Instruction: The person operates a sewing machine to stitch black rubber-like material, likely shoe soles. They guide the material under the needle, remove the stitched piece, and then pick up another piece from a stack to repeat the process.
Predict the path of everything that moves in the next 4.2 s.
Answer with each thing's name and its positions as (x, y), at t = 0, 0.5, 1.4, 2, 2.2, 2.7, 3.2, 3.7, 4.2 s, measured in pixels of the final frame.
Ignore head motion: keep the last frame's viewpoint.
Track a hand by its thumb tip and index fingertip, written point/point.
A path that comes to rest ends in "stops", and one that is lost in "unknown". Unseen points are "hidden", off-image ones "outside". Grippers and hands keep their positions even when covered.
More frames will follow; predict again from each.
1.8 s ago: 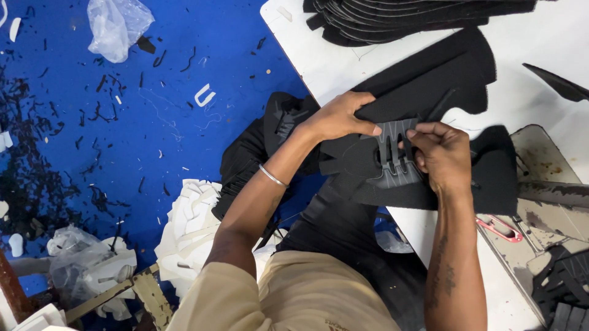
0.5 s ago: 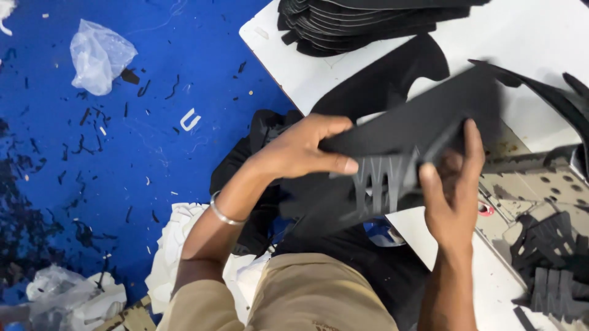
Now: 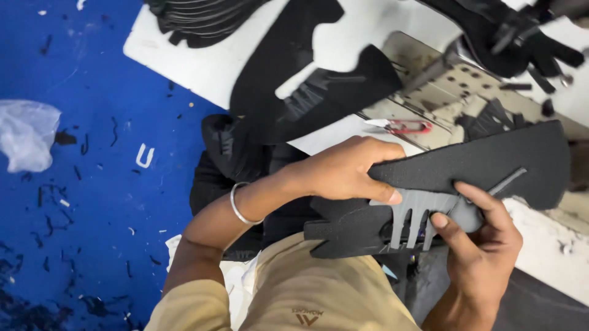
black shoe upper with grey overlay: (437, 188) (451, 194) (448, 189) (444, 188) (444, 189) (446, 193) (451, 178) (454, 153) (452, 120)
left hand: (394, 202)/(408, 172) (420, 198)/(432, 174) (421, 198)/(432, 170) (417, 192)/(429, 168) (417, 191)/(431, 167) (420, 195)/(428, 173) (427, 192)/(441, 139) (432, 163)/(438, 152) (440, 112)/(445, 106)
right hand: (435, 217)/(459, 188) (452, 214)/(473, 186) (449, 209)/(466, 182) (445, 202)/(461, 178) (452, 200)/(461, 178) (442, 211)/(458, 183) (423, 210)/(445, 182) (428, 186)/(465, 154) (437, 138)/(477, 107)

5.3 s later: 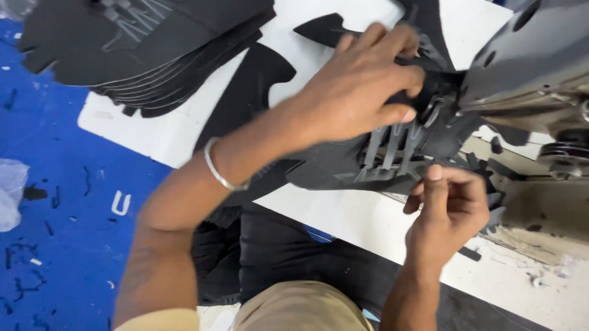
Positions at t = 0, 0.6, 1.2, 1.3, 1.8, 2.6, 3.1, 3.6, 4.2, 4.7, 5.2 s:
black shoe upper with grey overlay: (396, 143) (412, 125) (405, 120) (401, 120) (399, 122) (397, 137) (397, 130) (426, 151) (423, 146) (418, 144) (397, 148)
black shoe upper with grey overlay: (405, 32) (405, 32) (405, 32) (405, 32) (405, 32) (405, 32) (405, 32) (405, 32) (405, 32) (405, 32) (288, 72)
left hand: (412, 116)/(411, 91) (411, 162)/(413, 148) (421, 161)/(420, 145) (420, 162)/(413, 152) (397, 174)/(413, 145) (412, 124)/(408, 102) (416, 108)/(427, 97) (419, 136)/(417, 124) (414, 125)/(415, 112) (399, 122)/(397, 109) (368, 113)/(342, 80)
right hand: (432, 167)/(438, 173) (417, 167)/(414, 156) (431, 156)/(443, 136) (430, 156)/(442, 136) (422, 154)/(443, 132) (423, 136)/(454, 119) (433, 137)/(480, 130) (454, 193)/(504, 169) (493, 278)/(526, 267) (461, 269)/(477, 257) (360, 201)/(367, 189)

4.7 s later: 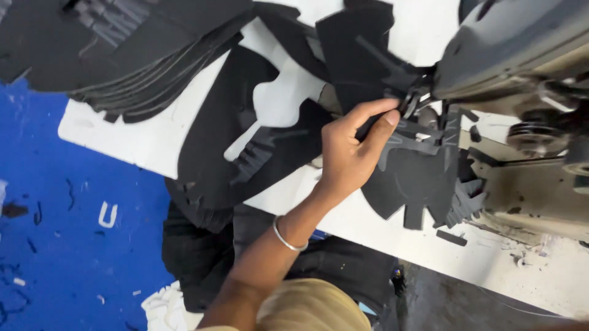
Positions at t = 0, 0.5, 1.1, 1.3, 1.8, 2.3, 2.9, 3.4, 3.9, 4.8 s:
black shoe upper with grey overlay: (405, 133) (386, 138) (386, 138) (386, 138) (386, 138) (428, 131) (417, 130) (422, 108) (426, 129) (428, 126)
black shoe upper with grey overlay: (294, 39) (296, 62) (311, 19) (326, 24) hidden hidden hidden hidden hidden hidden
red thread snips: hidden (323, 198) (310, 140) (313, 136) (382, 189) stops
left hand: (388, 115)/(386, 103) (358, 110)/(334, 78) (347, 106)/(337, 84) (344, 106)/(336, 89) (336, 25)/outside (417, 130)/(415, 105) (418, 107)/(421, 87) (424, 126)/(408, 79) (425, 136)/(422, 101) (426, 134)/(424, 102)
right hand: (448, 267)/(463, 255) (350, 197)/(357, 185) (362, 134)/(345, 156) (363, 122)/(346, 144) (396, 191)/(400, 179) (498, 137)/(500, 129) (447, 134)/(458, 119) (446, 160)/(462, 136) (445, 128)/(459, 135) (460, 127)/(460, 127)

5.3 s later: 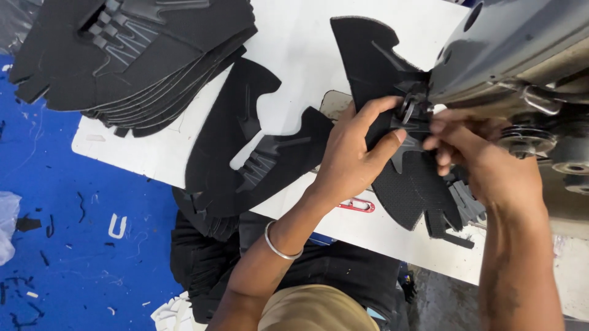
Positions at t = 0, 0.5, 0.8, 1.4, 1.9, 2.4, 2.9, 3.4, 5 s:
black shoe upper with grey overlay: (403, 127) (402, 125) (400, 125) (403, 122) (402, 123) (398, 129) (364, 117) (364, 107) (392, 128)
left hand: (403, 134)/(398, 101) (417, 138)/(397, 95) (415, 129)/(395, 95) (411, 127)/(395, 96) (416, 128)/(392, 100) (394, 129)/(387, 87) (385, 104)/(416, 72) (394, 96)/(424, 88) (385, 111)/(390, 106)
right hand: (443, 127)/(437, 128) (436, 125)/(431, 129) (447, 122)/(440, 134) (432, 128)/(440, 138) (446, 119)/(463, 105) (417, 131)/(424, 118) (393, 130)/(423, 104) (395, 117)/(432, 102) unknown

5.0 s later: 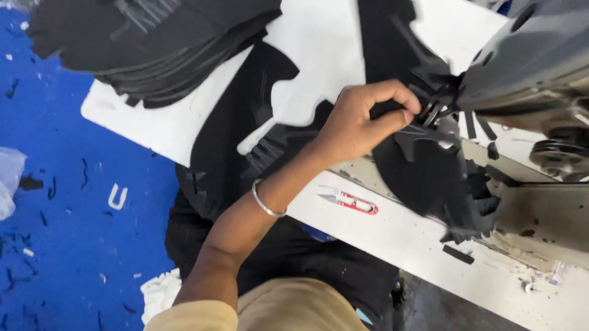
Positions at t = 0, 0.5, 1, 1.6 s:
black shoe upper with grey overlay: (419, 133) (381, 124) (417, 124) (433, 122)
left hand: (410, 115)/(416, 111) (423, 150)/(419, 137) (413, 117)/(419, 87) (424, 141)/(421, 105)

